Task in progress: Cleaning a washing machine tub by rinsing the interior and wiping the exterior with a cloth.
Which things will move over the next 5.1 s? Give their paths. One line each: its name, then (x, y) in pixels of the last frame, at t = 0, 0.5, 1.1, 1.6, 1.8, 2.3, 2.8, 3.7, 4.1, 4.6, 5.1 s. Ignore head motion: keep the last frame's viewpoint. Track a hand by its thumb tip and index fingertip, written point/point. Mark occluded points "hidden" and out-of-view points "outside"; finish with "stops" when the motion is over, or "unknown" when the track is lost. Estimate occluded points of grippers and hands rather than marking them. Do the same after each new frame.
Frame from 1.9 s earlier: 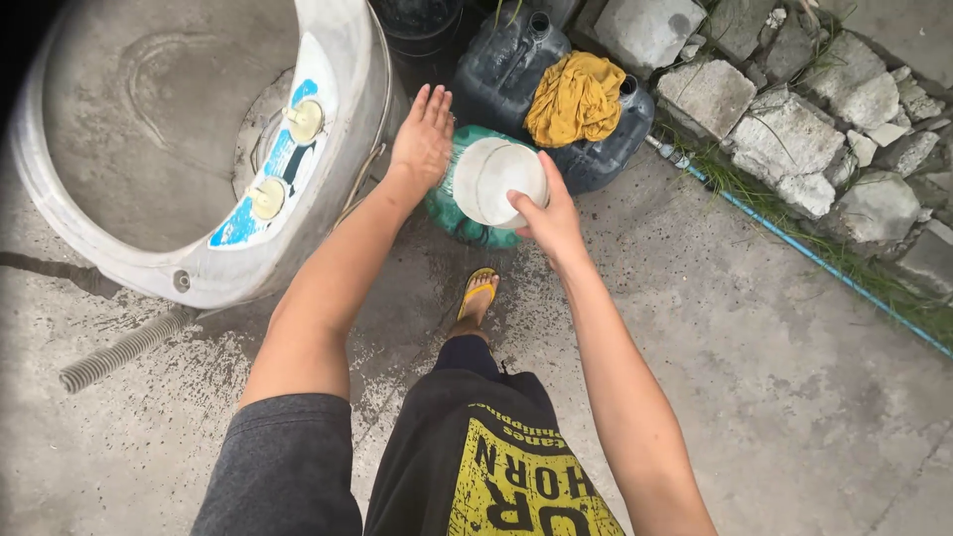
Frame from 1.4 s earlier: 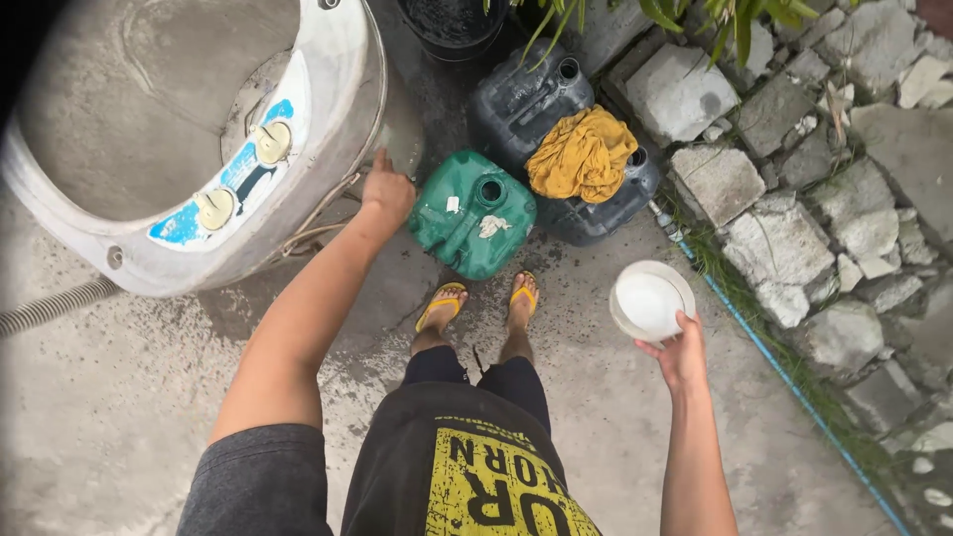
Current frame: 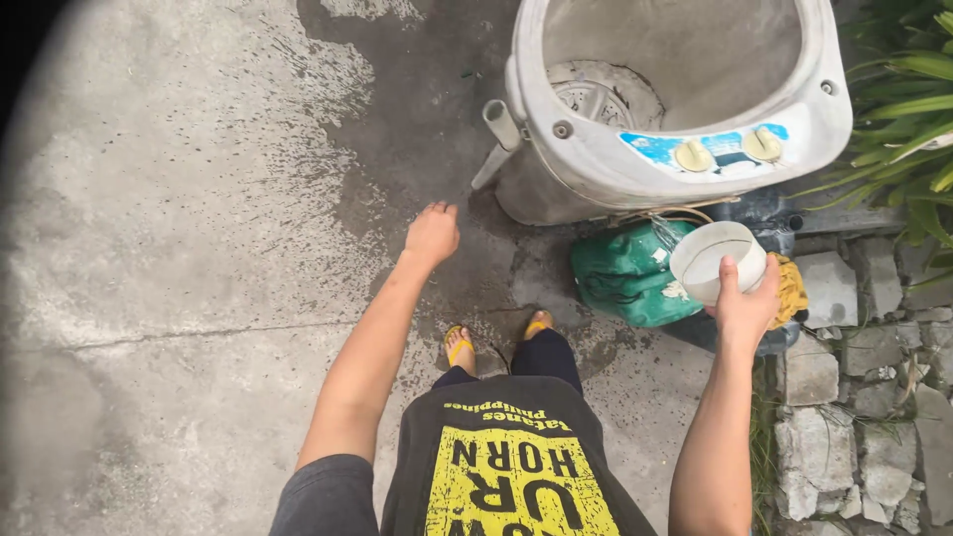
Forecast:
white plastic bowl: (718, 262) (635, 371) (540, 329) (542, 135) (603, 83) (659, 41) (737, 23) (696, 118) (698, 130) (831, 51) (751, 58)
left hand: (453, 226)/(451, 210) (426, 205)/(425, 193) (455, 66)/(463, 59) outside outside outside outside (674, 110)/(710, 108) (705, 122)/(693, 124) (852, 22)/(835, 44) (794, 55)/(755, 83)
right hand: (726, 262)/(768, 257) (660, 377)/(642, 373) (559, 334)/(543, 342) (560, 136)/(544, 158) (610, 86)/(593, 110) (667, 44)/(639, 61) (749, 18)/(717, 65) (717, 76)/(729, 99) (707, 52)/(713, 73) (833, 7)/(819, 48) (757, 30)/(741, 86)

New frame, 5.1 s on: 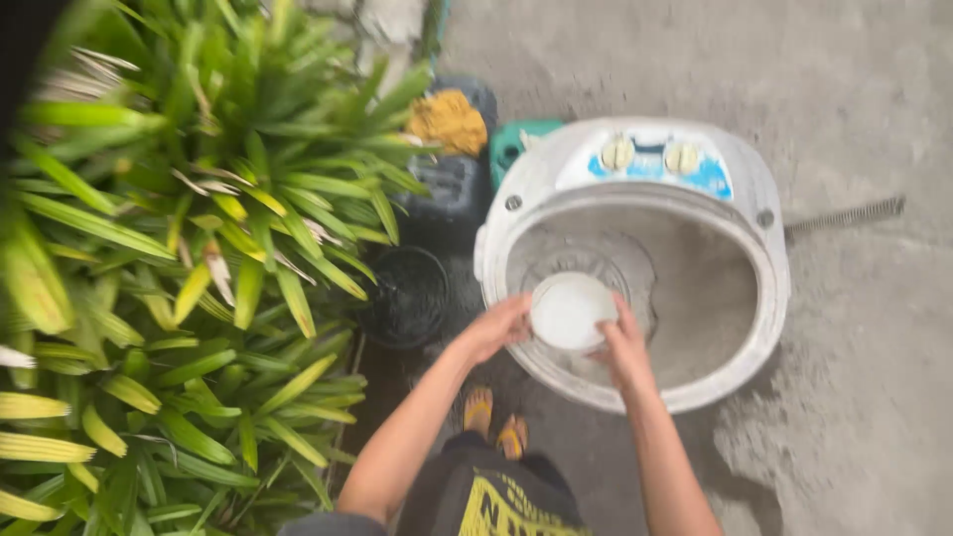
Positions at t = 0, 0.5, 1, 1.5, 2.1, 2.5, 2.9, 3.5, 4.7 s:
white plastic bowl: (573, 311) (689, 261) (616, 243) (401, 309) (412, 302) (408, 294) (413, 299) (607, 216) (405, 294)
left hand: (524, 300)/(528, 298) (607, 254)/(612, 259) (601, 267)/(602, 193) (403, 308)/(371, 316) (427, 299)/(396, 308) (399, 304)/(403, 299) (389, 316)/(398, 306) (616, 235)/(565, 225) (422, 311)/(371, 307)
right hand: (600, 324)/(606, 291) (668, 285)/(711, 241) (637, 282)/(655, 212) (571, 320)/(573, 292) (716, 328)/(706, 293) (655, 341)/(657, 306) (676, 244)/(660, 238) (651, 213)/(626, 214) (623, 293)/(619, 280)

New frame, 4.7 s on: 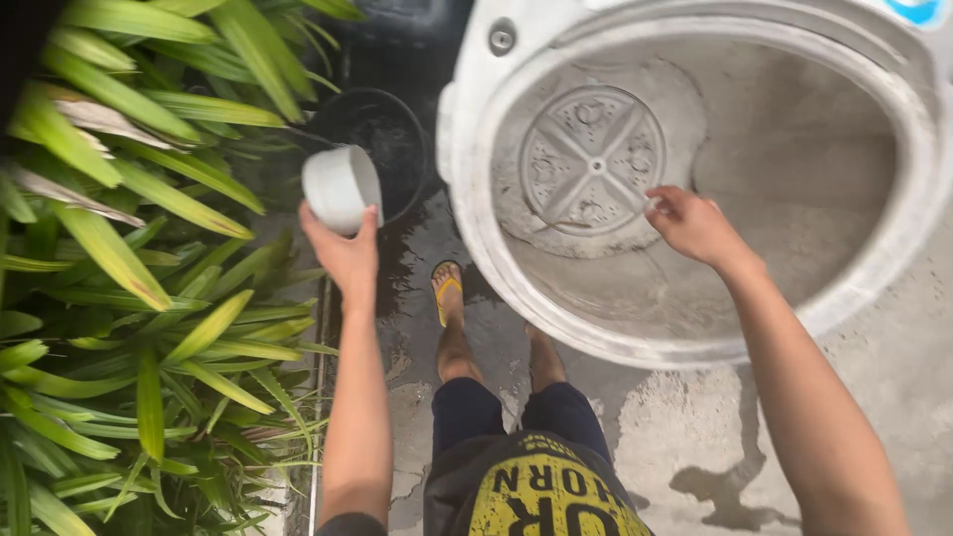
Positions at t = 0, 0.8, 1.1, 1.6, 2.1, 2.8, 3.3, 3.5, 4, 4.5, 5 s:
white plastic bowl: (343, 188) (395, 201) (390, 179) (410, 166) (641, 75) (361, 173) (404, 154) stops
left hand: (372, 209)/(300, 198) (403, 202)/(378, 203) (374, 189)/(383, 182) (384, 188)/(391, 153) (680, 163)/(627, 73) (387, 190)/(314, 185) (387, 185)/(340, 184) (389, 194)/(335, 176) (585, 218)/(595, 188) (579, 178)/(589, 135) (575, 171)/(579, 131)
right hand: (650, 214)/(649, 192) (640, 265)/(639, 239) (633, 245)/(629, 214) (585, 114)/(555, 116) (723, 98)/(693, 90) (632, 188)/(624, 175) (562, 196)/(553, 181) (566, 195)/(558, 179) (592, 237)/(595, 234) (547, 199)/(545, 190) (513, 196)/(514, 185)

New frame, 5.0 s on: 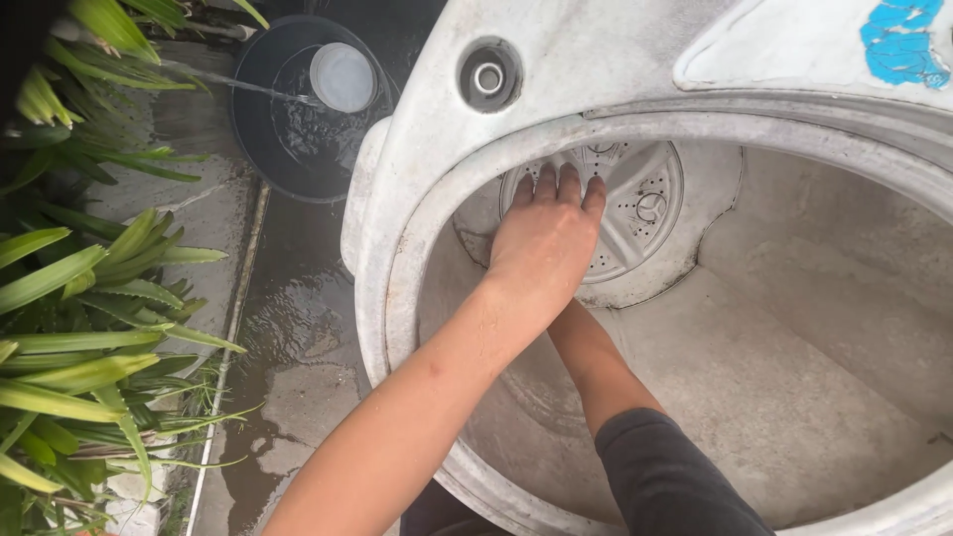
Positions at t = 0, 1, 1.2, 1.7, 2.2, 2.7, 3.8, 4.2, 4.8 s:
dry leaf and white scrap debris: hidden hidden hidden hidden (547, 285) (745, 388) (733, 359) stops
left hand: (569, 230)/(592, 173) (562, 238)/(570, 216) (567, 239)/(575, 216) (593, 235)/(599, 204) (619, 221)/(654, 167) (843, 481)/(903, 435) (896, 411)/(935, 412) (790, 266)/(812, 260) (713, 185)/(711, 187)
right hand: (480, 221)/(486, 204) (567, 154)/(562, 142) (537, 182)/(531, 169) (487, 232)/(477, 218) (571, 299)/(558, 292) (844, 531)/(851, 513) outside (689, 238)/(680, 223) (516, 289)/(498, 278)

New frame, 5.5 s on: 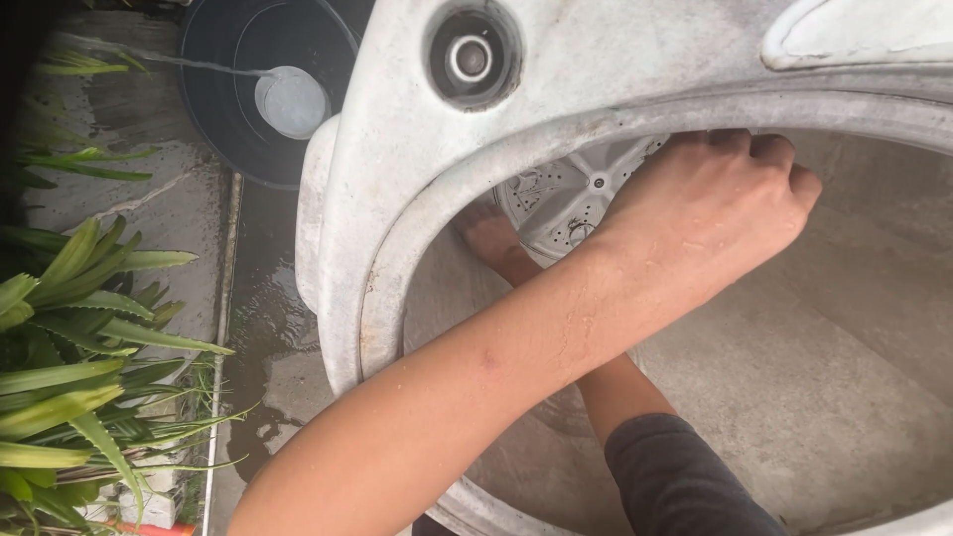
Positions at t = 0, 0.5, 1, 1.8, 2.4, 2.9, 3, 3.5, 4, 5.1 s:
left hand: (725, 190)/(751, 174) (713, 211)/(763, 169) (678, 190)/(699, 161) (672, 385)/(684, 337) (698, 441)/(754, 361) (880, 367)/outside outside outside outside outside
right hand: (472, 228)/(463, 215) (547, 218)/(538, 199) (766, 319)/(757, 303) outside outside outside outside outside outside outside

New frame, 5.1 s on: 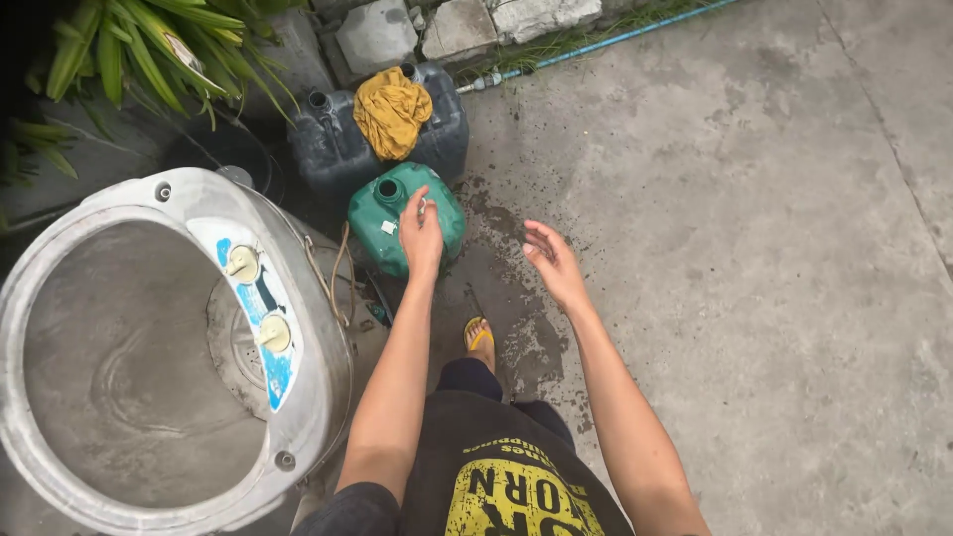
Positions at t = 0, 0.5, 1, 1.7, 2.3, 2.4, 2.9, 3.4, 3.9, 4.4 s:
yellow cloth: (392, 112) (392, 112) (384, 125) (519, 146) (451, 415) (420, 447) (218, 494) (129, 354) (117, 346) (203, 132)
left hand: (432, 203)/(426, 186) (398, 164)/(386, 157) (387, 181)/(371, 175) (513, 162)/(516, 147) (463, 411)/(484, 352) (436, 438)/(463, 385) (213, 356)/(214, 324) (132, 286)/(145, 275) (144, 156)/(191, 147) (149, 195)/(207, 198)
right hand: (526, 244)/(527, 220) (430, 153)/(428, 134) (405, 173)/(402, 174) (551, 192)/(590, 146) (493, 387)/(508, 366) (472, 418)/(489, 396) (248, 465)/(263, 438) (136, 330)/(131, 297) (131, 367)/(143, 326) (261, 144)/(284, 161)

